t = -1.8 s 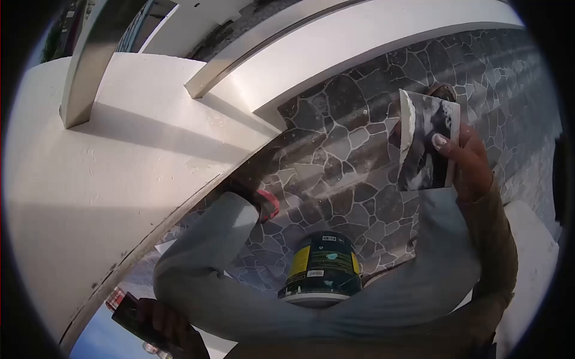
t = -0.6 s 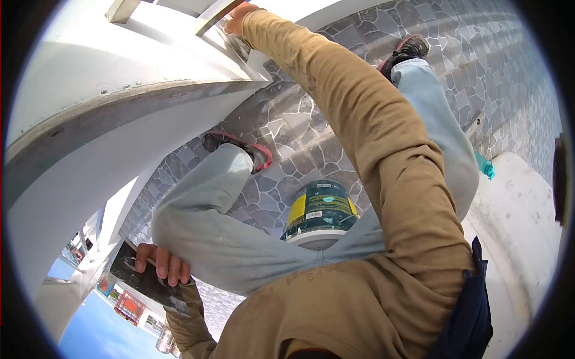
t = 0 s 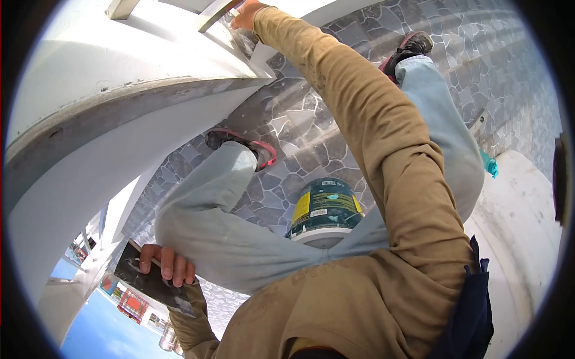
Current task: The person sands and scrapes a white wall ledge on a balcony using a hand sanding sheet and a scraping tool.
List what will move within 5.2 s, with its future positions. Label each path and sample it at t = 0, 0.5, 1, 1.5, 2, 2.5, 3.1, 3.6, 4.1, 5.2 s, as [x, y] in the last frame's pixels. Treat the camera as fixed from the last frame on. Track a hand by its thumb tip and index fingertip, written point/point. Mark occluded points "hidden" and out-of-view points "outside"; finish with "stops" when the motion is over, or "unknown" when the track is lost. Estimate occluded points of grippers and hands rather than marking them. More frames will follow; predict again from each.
metal putty scraper blade: [244, 39] [252, 40] [243, 44] [248, 43] [252, 39] [248, 37] [240, 33] [237, 36] [260, 32] [222, 29]
metal putty scraper blade: [153, 280] [155, 281] [155, 281] [155, 281] [157, 282] [157, 282] [157, 282] [163, 283] stops
left hand: [140, 270]/[145, 270] [142, 269]/[147, 271] [142, 271]/[147, 271] [144, 272]/[149, 271] [144, 271]/[149, 272] [144, 270]/[148, 271] [144, 269]/[149, 272] [146, 275]/[155, 276] stops
right hand: [235, 23]/[245, 17] [243, 28]/[251, 22] [236, 33]/[245, 26] [236, 25]/[248, 23] [239, 26]/[249, 22] [241, 32]/[249, 24] [231, 20]/[242, 17] [241, 41]/[229, 29] [263, 35]/[259, 26] [242, 37]/[228, 30]

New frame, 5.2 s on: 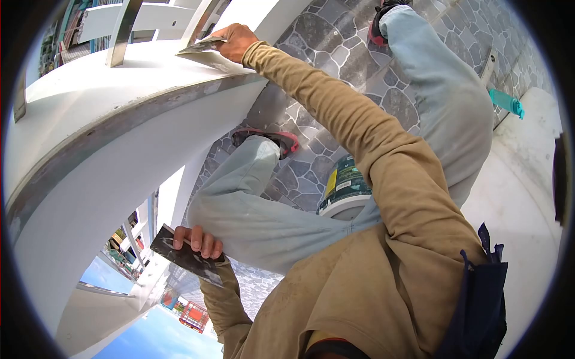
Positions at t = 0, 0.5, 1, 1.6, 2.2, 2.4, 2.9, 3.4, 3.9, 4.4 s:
metal putty scraper blade: [201, 46] [203, 59] [226, 36] [229, 37] [208, 47] [207, 51] [220, 41] [226, 50] [211, 51] [215, 45]
metal putty scraper blade: [187, 257] [188, 259] [190, 259] [186, 252] [185, 245] [184, 244] [187, 243] stops
right hand: [219, 46]/[207, 44] [229, 63]/[206, 59] [232, 39]/[223, 36] [246, 38]/[225, 31] [219, 43]/[196, 41] [220, 44]/[196, 47] [237, 35]/[213, 36] [239, 41]/[213, 44] [225, 47]/[197, 55] [228, 44]/[204, 45]

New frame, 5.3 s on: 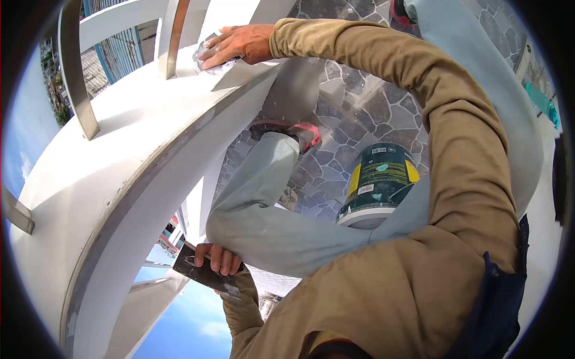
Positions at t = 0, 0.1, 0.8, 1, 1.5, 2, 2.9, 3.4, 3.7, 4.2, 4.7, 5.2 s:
metal putty scraper blade: [215, 57] [208, 52] [213, 58] [201, 69] [205, 69] [201, 68] [191, 58] [178, 69] [182, 77] [247, 41] [203, 40] [198, 56]
metal putty scraper blade: [207, 272] [207, 272] [207, 271] [207, 271] [206, 270] [208, 272] [213, 279] stops
left hand: [197, 265]/[199, 265] [197, 267]/[199, 266] [196, 265]/[198, 266] [195, 265]/[198, 266] [195, 263]/[198, 267] [198, 264]/[201, 268] [199, 269]/[205, 274] stops
right hand: [235, 50]/[199, 69] [229, 47]/[193, 64] [230, 49]/[198, 63] [220, 58]/[187, 70] [223, 61]/[189, 75] [219, 53]/[181, 74] [212, 49]/[196, 49] [201, 60]/[178, 61] [203, 71]/[183, 66] [237, 48]/[252, 16] [208, 43]/[215, 34] [213, 59]/[204, 52]

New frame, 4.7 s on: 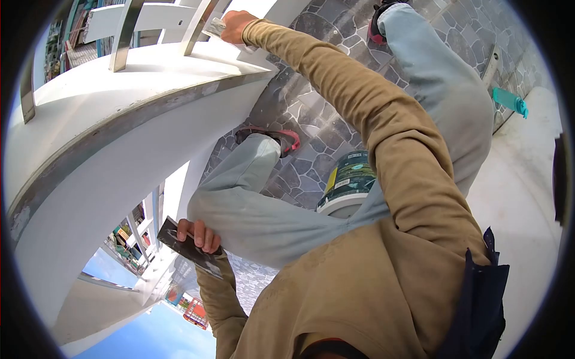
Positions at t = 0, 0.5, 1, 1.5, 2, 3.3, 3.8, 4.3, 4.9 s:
metal putty scraper blade: [221, 32] [214, 44] [207, 47] [210, 64] [212, 43] [200, 54] [197, 46] [195, 45] [180, 53]
right hand: [225, 34]/[230, 31] [225, 48]/[218, 43] [217, 50]/[212, 45] [227, 67]/[208, 61] [222, 48]/[215, 41] [218, 56]/[203, 50] [202, 45]/[198, 38] [163, 39]/[168, 31] [163, 37]/[171, 31]

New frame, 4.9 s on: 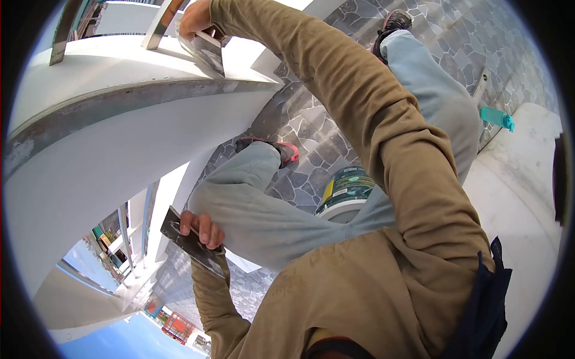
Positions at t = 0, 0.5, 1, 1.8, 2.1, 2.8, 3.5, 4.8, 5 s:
metal putty scraper blade: [205, 50] [207, 48] [214, 39] [210, 42] [210, 49] [274, 83] [244, 255] [209, 51] [205, 48]
metal putty scraper blade: [192, 241] [193, 243] [194, 244] [192, 245] [195, 242] [223, 216] [235, 227] [194, 240] [194, 240]
right hand: [193, 31]/[199, 28] [186, 35]/[192, 32] [194, 30]/[195, 25] [192, 36]/[191, 31] [192, 45]/[191, 39] [283, 95]/[272, 86] [271, 260]/[249, 260] [198, 32]/[198, 32] [188, 39]/[191, 34]

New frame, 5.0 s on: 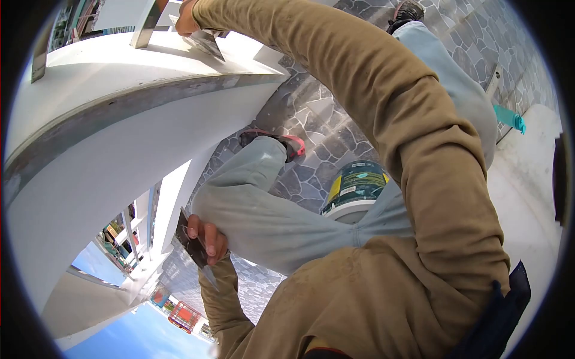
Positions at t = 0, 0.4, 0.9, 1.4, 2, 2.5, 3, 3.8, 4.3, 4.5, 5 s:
metal putty scraper blade: [203, 40] [188, 45] [208, 29] [190, 39] [184, 18] [191, 30] [175, 44] [180, 48] [235, 69] [265, 113] [259, 252]
metal putty scraper blade: [195, 248] [195, 249] [199, 247] [196, 251] [199, 250] [197, 249] [193, 244] [191, 239] [206, 236] [224, 225] [232, 227]
left hand: [184, 231]/[191, 234] [186, 234]/[193, 235] [189, 243]/[195, 231] [186, 243]/[194, 237] [188, 240]/[196, 234] [189, 239]/[195, 233] [181, 229]/[191, 233] [185, 230]/[190, 226] [184, 221]/[203, 213] [197, 222]/[213, 208] [199, 220]/[217, 209]
right hand: [184, 31]/[187, 26] [200, 49]/[187, 42] [200, 22]/[200, 15] [187, 39]/[184, 35] [213, 24]/[198, 19] [196, 33]/[179, 28] [188, 48]/[158, 45] [194, 42]/[159, 43] [255, 61]/[229, 59] [269, 140]/[235, 128] [278, 254]/[254, 252]

